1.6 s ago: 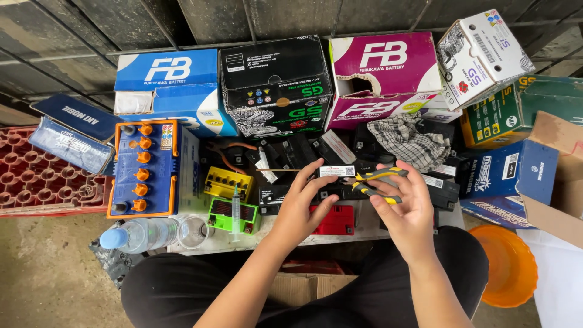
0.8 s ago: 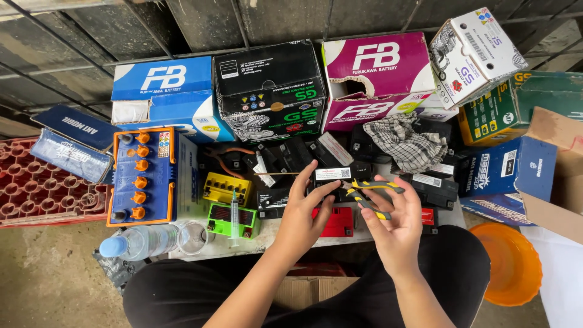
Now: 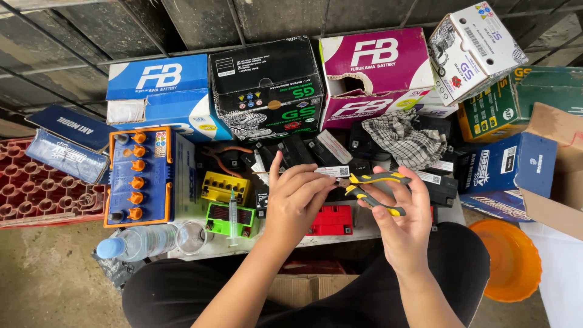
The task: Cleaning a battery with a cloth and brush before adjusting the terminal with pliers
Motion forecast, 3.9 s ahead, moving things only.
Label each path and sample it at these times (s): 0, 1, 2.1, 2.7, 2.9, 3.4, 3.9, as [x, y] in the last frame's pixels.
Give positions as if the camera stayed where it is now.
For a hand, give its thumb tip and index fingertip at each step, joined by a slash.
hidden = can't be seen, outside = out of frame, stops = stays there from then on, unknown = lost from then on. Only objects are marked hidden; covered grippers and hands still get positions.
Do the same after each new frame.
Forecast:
yellow and black handled pliers: [366, 187] [371, 189] [372, 191] [353, 185] [350, 183] [344, 181] [355, 182]
left hand: [333, 184]/[332, 183] [283, 204]/[284, 199] [277, 206]/[279, 194] [324, 200]/[318, 174] stops
right hand: [376, 206]/[398, 170] [381, 207]/[401, 179] [381, 207]/[403, 172] [354, 206]/[383, 154] [351, 204]/[377, 149] [341, 205]/[359, 152] [357, 197]/[380, 161]

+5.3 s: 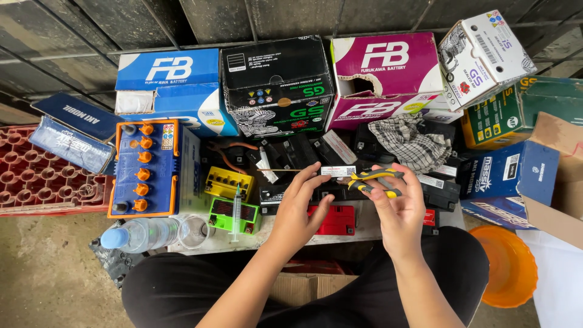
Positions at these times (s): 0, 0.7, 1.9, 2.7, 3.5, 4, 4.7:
yellow and black handled pliers: [368, 181] [364, 185] [364, 184] [355, 182] [347, 183] stops
left hand: [332, 195]/[330, 175] [331, 186]/[330, 182] [278, 201]/[280, 198] [322, 204]/[310, 178] [326, 201]/[318, 178] stops
right hand: [378, 189]/[395, 166] [372, 196]/[391, 169] [371, 196]/[390, 169] [356, 199]/[375, 159] [347, 201]/[366, 155] [350, 197]/[357, 157] [359, 190]/[365, 152]

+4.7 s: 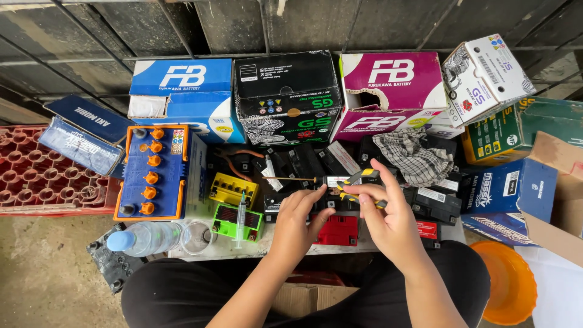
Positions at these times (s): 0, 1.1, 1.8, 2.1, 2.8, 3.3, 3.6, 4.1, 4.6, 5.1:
yellow and black handled pliers: [353, 187] [351, 189] [349, 188] [347, 189] [344, 191] [348, 194] [350, 195] [360, 193] [362, 194] [356, 199]
right hand: [366, 198]/[373, 162] [356, 214]/[368, 158] [353, 213]/[368, 158] [351, 214]/[364, 160] [342, 216]/[349, 164] [345, 215]/[364, 174] [345, 214]/[364, 177] [360, 207]/[382, 178] [362, 210]/[384, 176] [348, 223]/[371, 184]

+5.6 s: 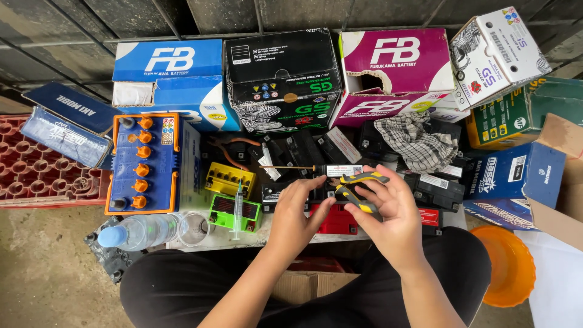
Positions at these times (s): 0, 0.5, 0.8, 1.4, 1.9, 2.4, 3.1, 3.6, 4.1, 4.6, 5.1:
yellow and black handled pliers: [355, 189] [359, 185] [360, 184] [359, 183] [360, 182] [359, 183] [360, 183] [412, 179] [384, 184] [368, 181] [360, 180]
left hand: [332, 201]/[324, 181] [333, 199]/[324, 178] [323, 187]/[326, 169] [325, 180]/[330, 175] [272, 194]/[272, 189] [276, 201]/[274, 198] [261, 197]/[263, 183] [311, 201]/[302, 178] [365, 194]/[346, 152] [360, 193]/[343, 150] [355, 193]/[342, 148]
right hand: [350, 210]/[377, 169] [357, 201]/[383, 169] [357, 201]/[383, 169] [359, 197]/[383, 166] [361, 197]/[385, 164] [360, 201]/[384, 167] [361, 199]/[386, 166] [427, 190]/[438, 168] [379, 200]/[411, 178] [360, 201]/[393, 173] [355, 205]/[388, 167]

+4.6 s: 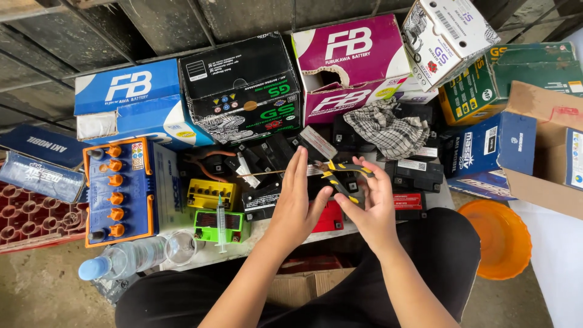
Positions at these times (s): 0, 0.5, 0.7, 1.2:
left hand: [330, 190]/[306, 150] [324, 190]/[303, 148] [317, 189]/[292, 152] [317, 189]/[287, 157]

